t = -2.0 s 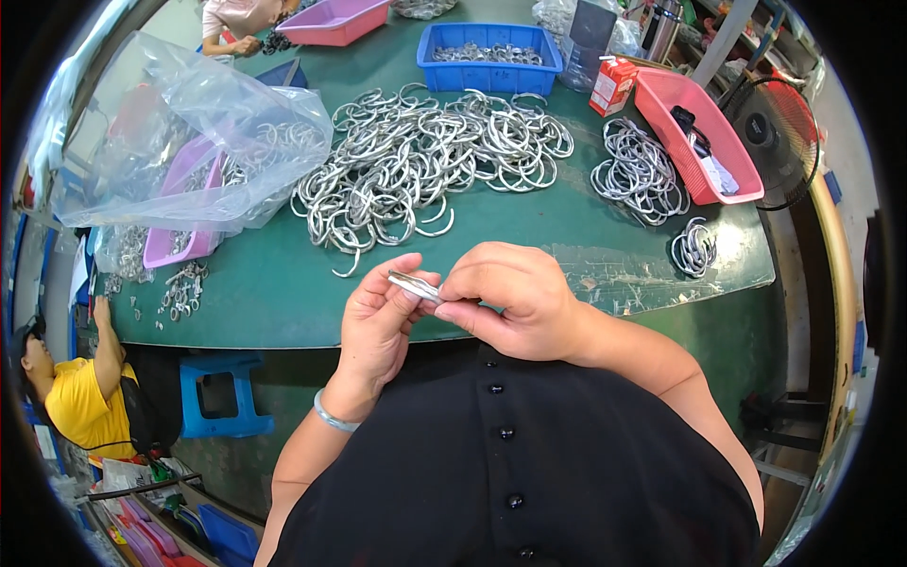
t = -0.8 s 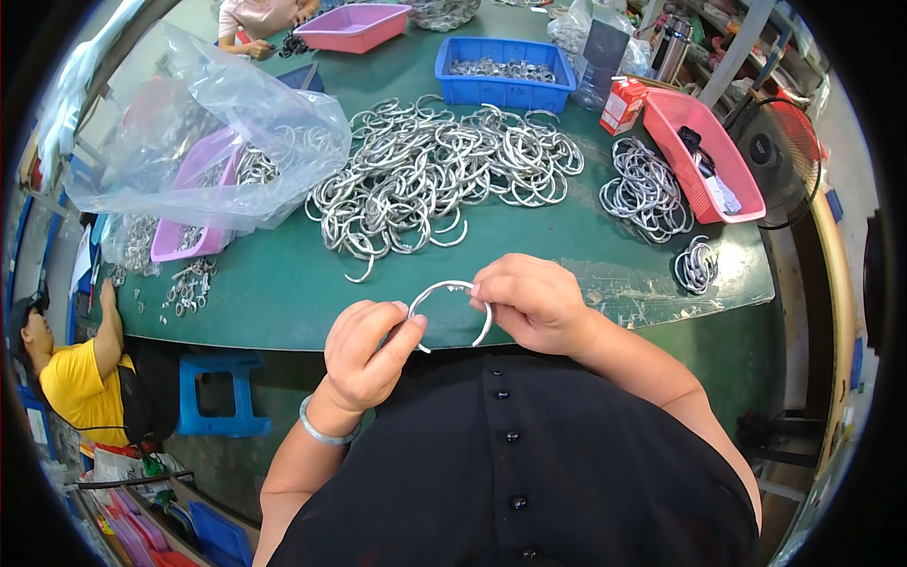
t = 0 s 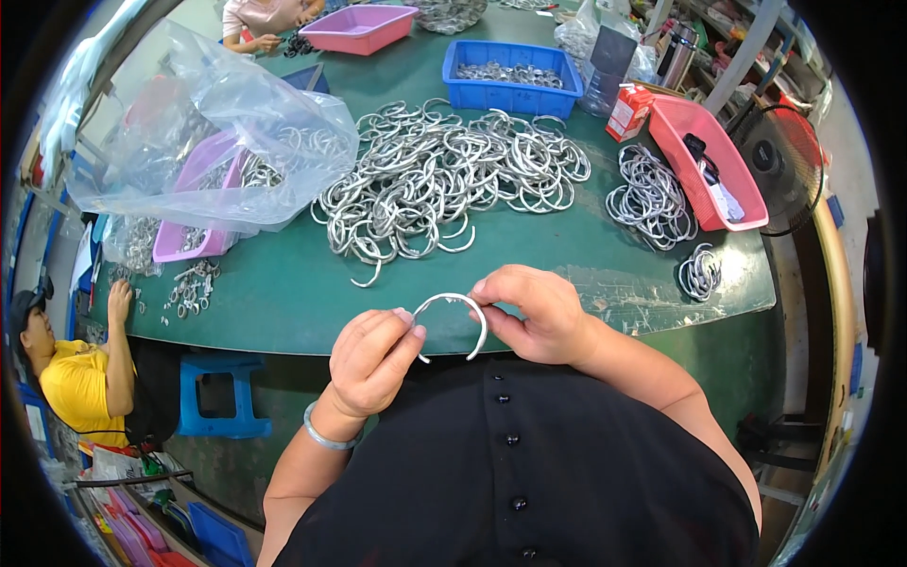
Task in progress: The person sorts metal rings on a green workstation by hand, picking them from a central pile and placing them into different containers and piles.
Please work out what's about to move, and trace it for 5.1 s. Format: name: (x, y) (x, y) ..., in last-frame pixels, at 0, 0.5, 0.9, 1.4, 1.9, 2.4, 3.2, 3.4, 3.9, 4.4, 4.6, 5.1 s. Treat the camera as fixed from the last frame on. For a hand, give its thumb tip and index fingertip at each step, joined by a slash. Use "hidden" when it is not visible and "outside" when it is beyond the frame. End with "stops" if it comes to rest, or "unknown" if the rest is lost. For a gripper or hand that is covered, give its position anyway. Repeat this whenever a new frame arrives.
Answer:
silver open metal bangle: (449, 326) (283, 341) (99, 133) hidden hidden hidden hidden hidden hidden hidden hidden hidden
silver open metal bangle: (456, 237) (456, 237) (456, 237) (459, 231) (454, 228) (458, 236) (467, 270) (464, 289) (469, 292) stops
left hand: (410, 338)/(418, 328) (246, 301)/(237, 293) (108, 137)/(99, 117) (191, 217)/(180, 191) (357, 301)/(361, 290) (390, 318)/(393, 309) (420, 320)/(427, 310) (431, 302)/(448, 296) (430, 298)/(448, 297) stops
right hand: (481, 310)/(481, 292) (477, 265)/(470, 249) (472, 259)/(467, 249) (484, 240)/(477, 240) (480, 243)/(470, 241) (486, 245)/(483, 244) (514, 283)/(502, 279) (511, 309)/(497, 299) (514, 282)/(499, 263) (509, 289)/(496, 270) stops

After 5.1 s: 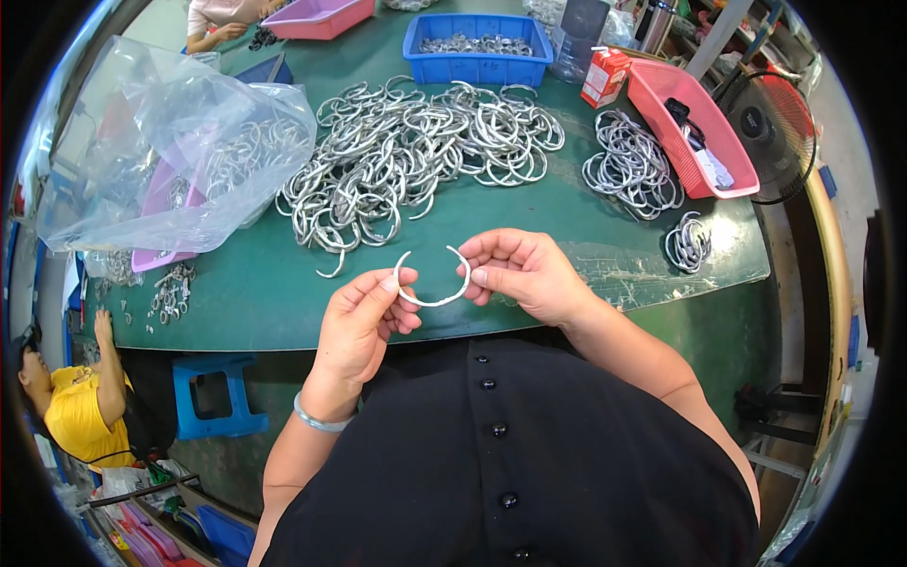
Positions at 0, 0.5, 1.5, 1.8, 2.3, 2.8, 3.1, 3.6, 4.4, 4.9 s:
silver open metal bangle: (432, 278) (438, 276) (447, 289) (427, 287) (419, 283) (318, 301) (102, 237) hidden hidden hidden
left hand: (390, 278)/(411, 276) (405, 289)/(420, 276) (412, 303)/(418, 285) (400, 285)/(416, 267) (403, 289)/(424, 280) (303, 325)/(314, 319) (125, 279)/(112, 252) (170, 281)/(158, 252) (355, 311)/(355, 297) (364, 312)/(365, 300)
right hand: (477, 271)/(462, 254) (476, 282)/(465, 246) (484, 286)/(481, 246) (462, 303)/(455, 269) (457, 300)/(445, 256) (434, 255)/(427, 238) (397, 232)/(406, 236) (393, 202)/(395, 212) (384, 199)/(389, 216) (373, 192)/(382, 213)

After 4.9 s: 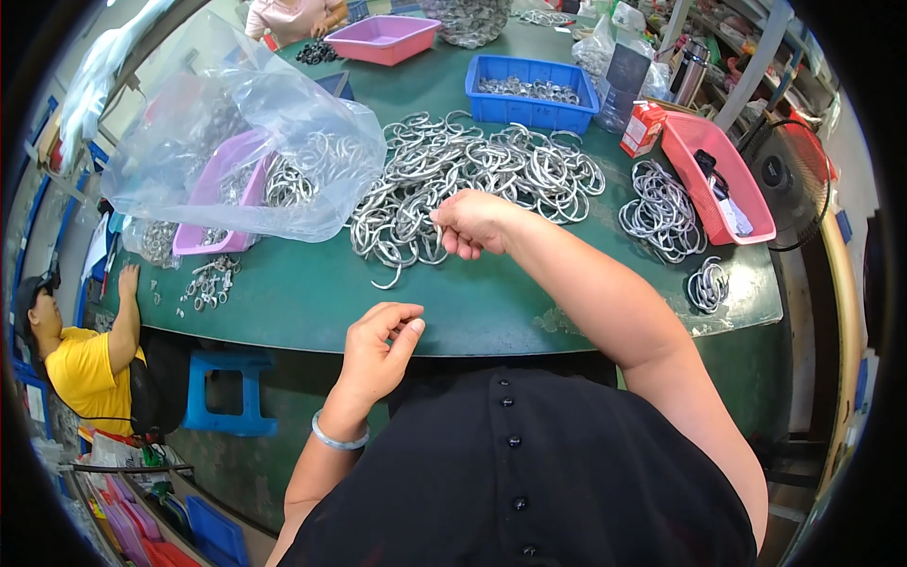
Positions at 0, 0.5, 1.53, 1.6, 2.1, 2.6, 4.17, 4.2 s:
silver open metal bangle: (434, 241) (430, 252) (476, 295) (477, 296) (474, 299) stops
left hand: (418, 323)/(420, 311) (416, 320)/(419, 309) (438, 291)/(449, 298) (438, 291)/(449, 298) (435, 289)/(446, 296) (434, 289)/(445, 294) stops
right hand: (434, 215)/(440, 236) (427, 231)/(441, 248) (512, 274)/(496, 282) (513, 273)/(500, 283) (511, 281)/(508, 295) (510, 288)/(507, 300) stops

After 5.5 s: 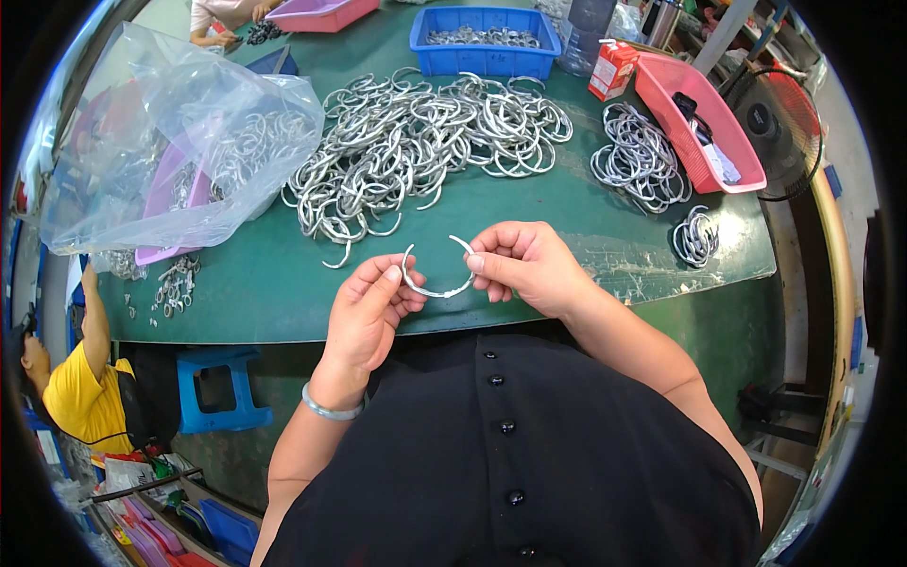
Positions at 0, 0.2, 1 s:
right hand: (471, 259)/(469, 263) (457, 274)/(457, 274) (468, 297)/(466, 288)

